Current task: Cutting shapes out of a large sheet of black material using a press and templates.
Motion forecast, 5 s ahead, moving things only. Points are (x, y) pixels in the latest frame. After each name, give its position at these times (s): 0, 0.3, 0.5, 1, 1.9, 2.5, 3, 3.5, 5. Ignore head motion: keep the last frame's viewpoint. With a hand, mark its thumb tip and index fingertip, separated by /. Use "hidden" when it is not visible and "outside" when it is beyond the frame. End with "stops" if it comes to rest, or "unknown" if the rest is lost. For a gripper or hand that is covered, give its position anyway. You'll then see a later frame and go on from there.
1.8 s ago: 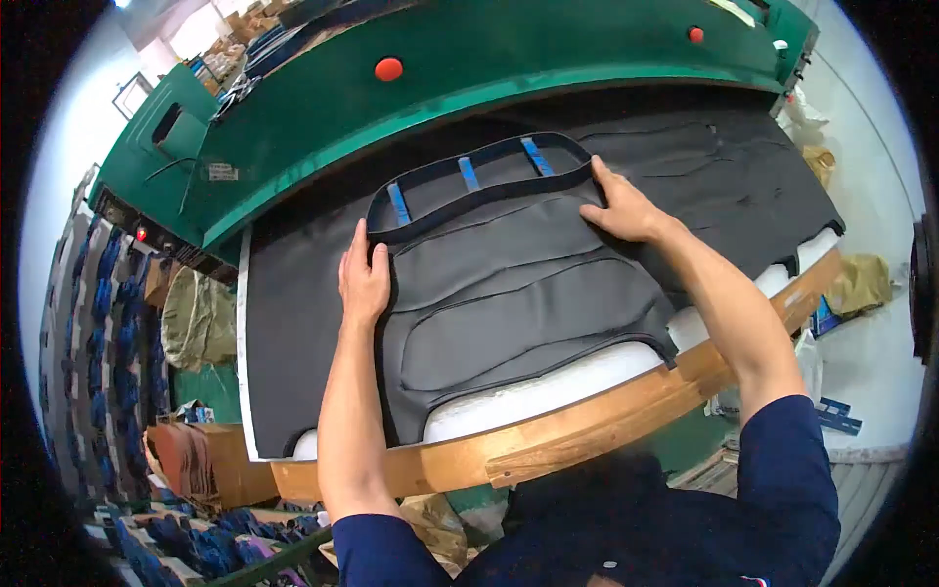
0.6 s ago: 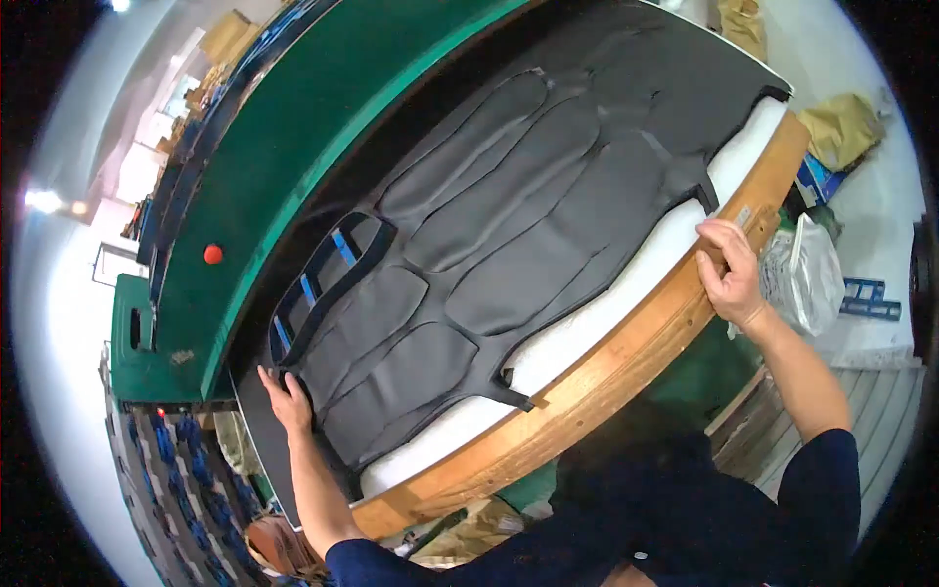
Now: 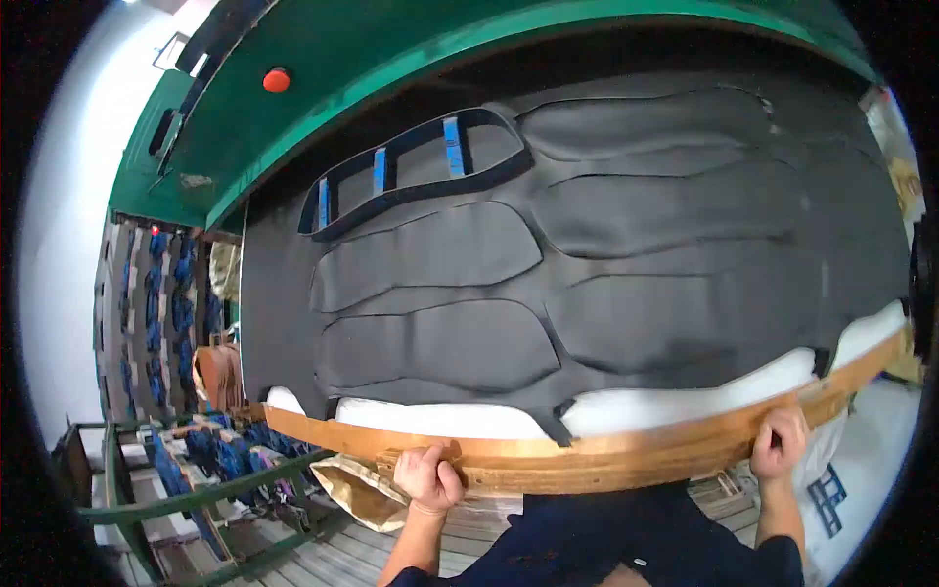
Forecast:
sliding press tray with wooden front edge: (594, 462) (603, 465) (598, 453) (588, 375) (591, 328) (591, 328) (601, 302) (579, 291) (578, 357)
left hand: (440, 459)/(439, 445) (441, 462)/(440, 446) (440, 457)/(438, 444) (427, 401)/(426, 389) (299, 134)/(291, 138) (325, 134)/(308, 132) (387, 308)/(383, 318) (410, 322)/(408, 338) (450, 459)/(443, 442)
right hand: (766, 423)/(769, 425) (766, 423)/(770, 422) (763, 420)/(767, 421) (772, 356)/(775, 365) (804, 41)/(805, 51) (781, 19)/(786, 31) (838, 155)/(837, 152) (733, 326)/(735, 321) (721, 423)/(728, 421)

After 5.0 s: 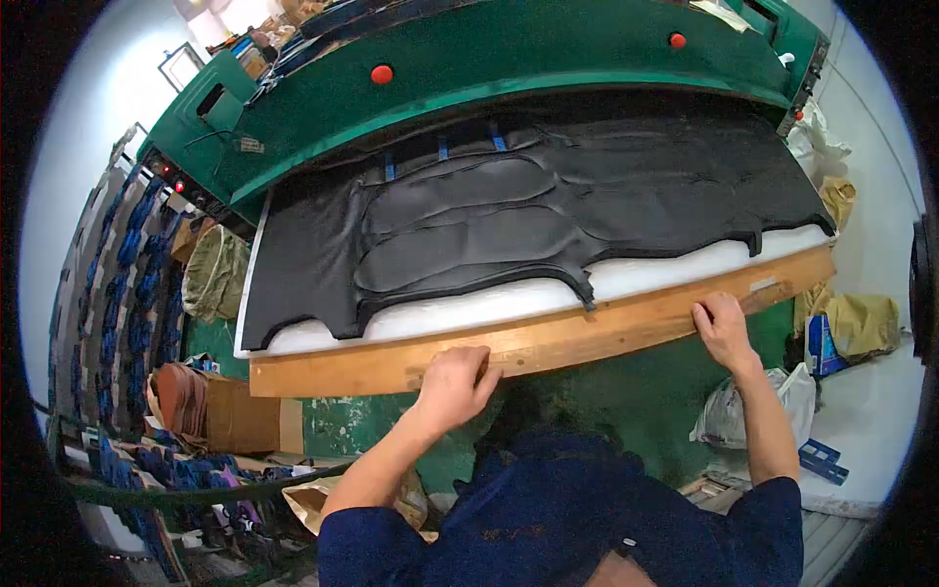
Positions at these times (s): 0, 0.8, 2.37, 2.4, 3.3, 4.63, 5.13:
narrow cutting die with three blue crossbars: (445, 151) (473, 156) (468, 176) (469, 176) (485, 182) outside outside
sliding press tray with wooden front edge: (565, 338) (594, 400) stops
left hand: (496, 371)/(487, 358) (376, 200)/(365, 169) (382, 216)/(370, 182) (382, 215)/(368, 181) (422, 272)/(398, 237) (420, 368)/(401, 345) (420, 367)/(407, 345)
right hand: (697, 307)/(702, 307) (403, 174)/(413, 167) (467, 165)/(487, 162) (465, 167)/(484, 165) (485, 183)/(490, 167) outside outside

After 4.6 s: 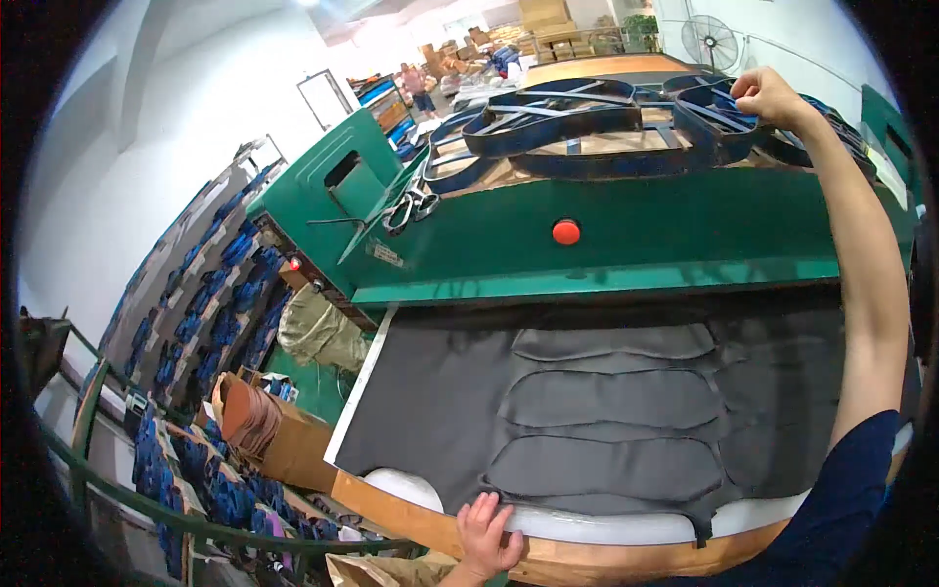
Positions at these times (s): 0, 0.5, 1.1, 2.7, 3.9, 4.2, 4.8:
wide shield-shaped metal cutting die: (553, 117) (553, 117) (553, 117) (553, 117) (555, 223) (554, 268) (532, 431)
left hand: (521, 531)/(510, 508) (521, 530)/(516, 508) (511, 538)/(500, 515) (361, 443)/(354, 434) (356, 453)/(354, 436) (358, 451)/(355, 435) (368, 455)/(360, 433)
right hand: (741, 107)/(733, 98) (756, 85)/(756, 86) (796, 247)/(792, 245) outside (552, 86)/(565, 82) (524, 264)/(551, 236) (513, 484)/(530, 472)

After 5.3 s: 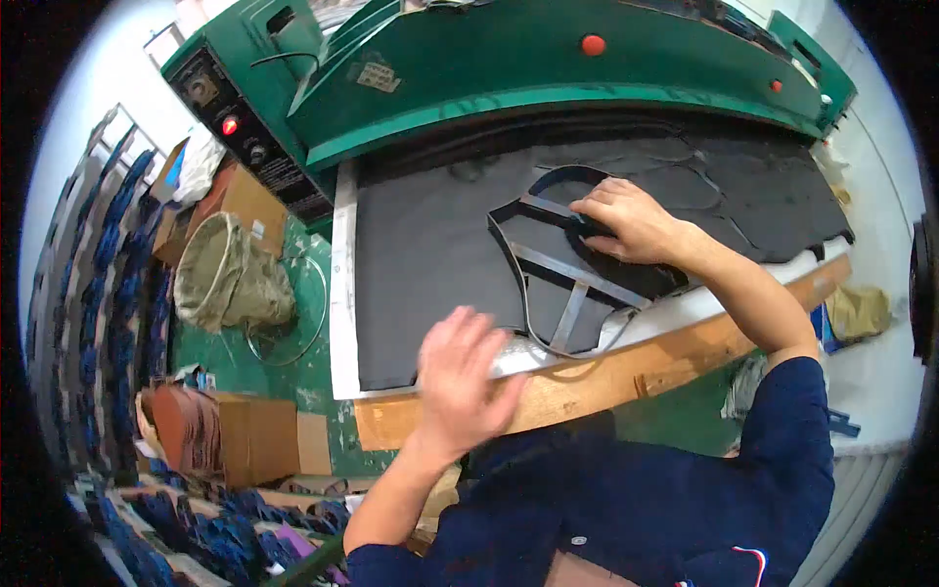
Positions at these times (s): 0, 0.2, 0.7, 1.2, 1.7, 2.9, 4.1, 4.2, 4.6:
wide shield-shaped metal cutting die: (575, 257) (582, 253) (529, 239) (458, 235) (461, 232) (468, 243) (453, 227) stops
left hand: (514, 374)/(498, 331) (584, 368)/(568, 334) (401, 284)/(379, 255) (377, 268)/(357, 246) (385, 255)/(362, 232) (479, 307)/(475, 283) (493, 253)/(476, 244) (491, 253)/(473, 241) (377, 247)/(353, 233)
right hand: (594, 241)/(582, 211) (575, 233)/(566, 206) (560, 194)/(569, 209) (496, 223)/(490, 228) (490, 234)/(483, 231) (461, 154)/(450, 141) (579, 225)/(575, 224) (546, 239)/(542, 227) (479, 264)/(472, 230)

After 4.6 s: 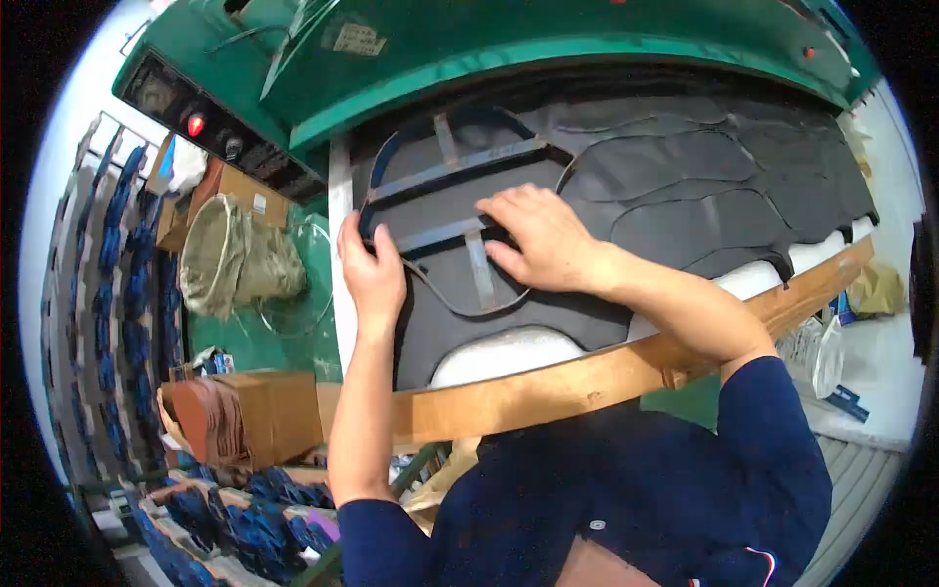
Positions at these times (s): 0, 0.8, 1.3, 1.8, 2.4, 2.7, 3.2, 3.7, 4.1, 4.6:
right hand: (496, 247)/(486, 208) (495, 246)/(485, 215) (496, 246)/(486, 214) (496, 244)/(486, 213) (502, 239)/(489, 211) (501, 242)/(490, 212) (503, 217)/(488, 201) stops

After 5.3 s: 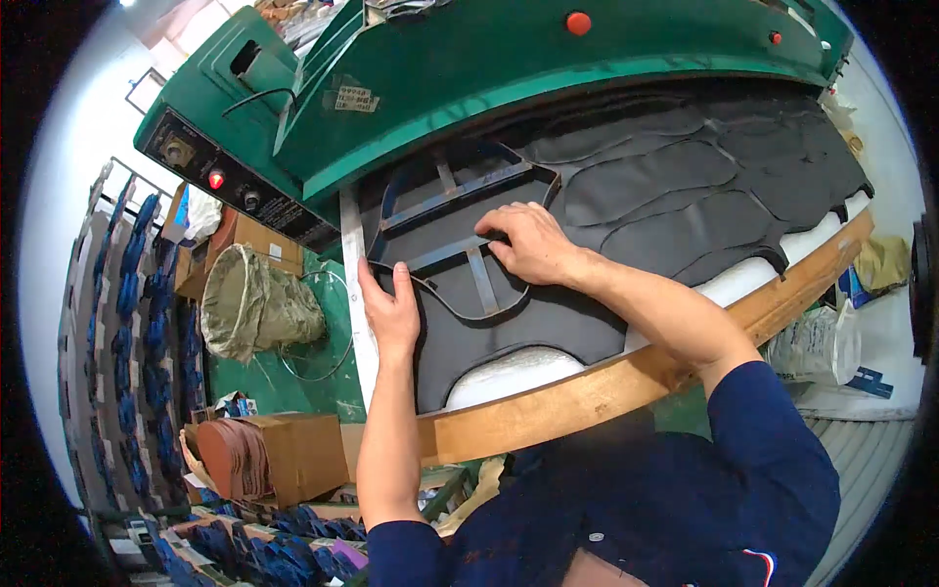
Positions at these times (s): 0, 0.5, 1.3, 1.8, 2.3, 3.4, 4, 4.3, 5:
wide shield-shaped metal cutting die: (462, 227) (462, 223) (460, 249) (465, 252) (508, 334) (459, 252) stops
left hand: (399, 266)/(361, 258) (399, 263)/(362, 254) (393, 296)/(367, 281) (388, 294)/(362, 280) (485, 432)/(464, 411) (495, 235)/(477, 263) (383, 252)/(372, 243) (373, 283)/(357, 276) (372, 296)/(357, 282)
right hand: (494, 245)/(484, 230) (492, 242)/(484, 228) (496, 271)/(485, 261) (502, 269)/(496, 253) (582, 333)/(583, 320) (639, 223)/(638, 216) (534, 298)/(519, 279) (506, 272)/(490, 248) (507, 266)/(492, 257)

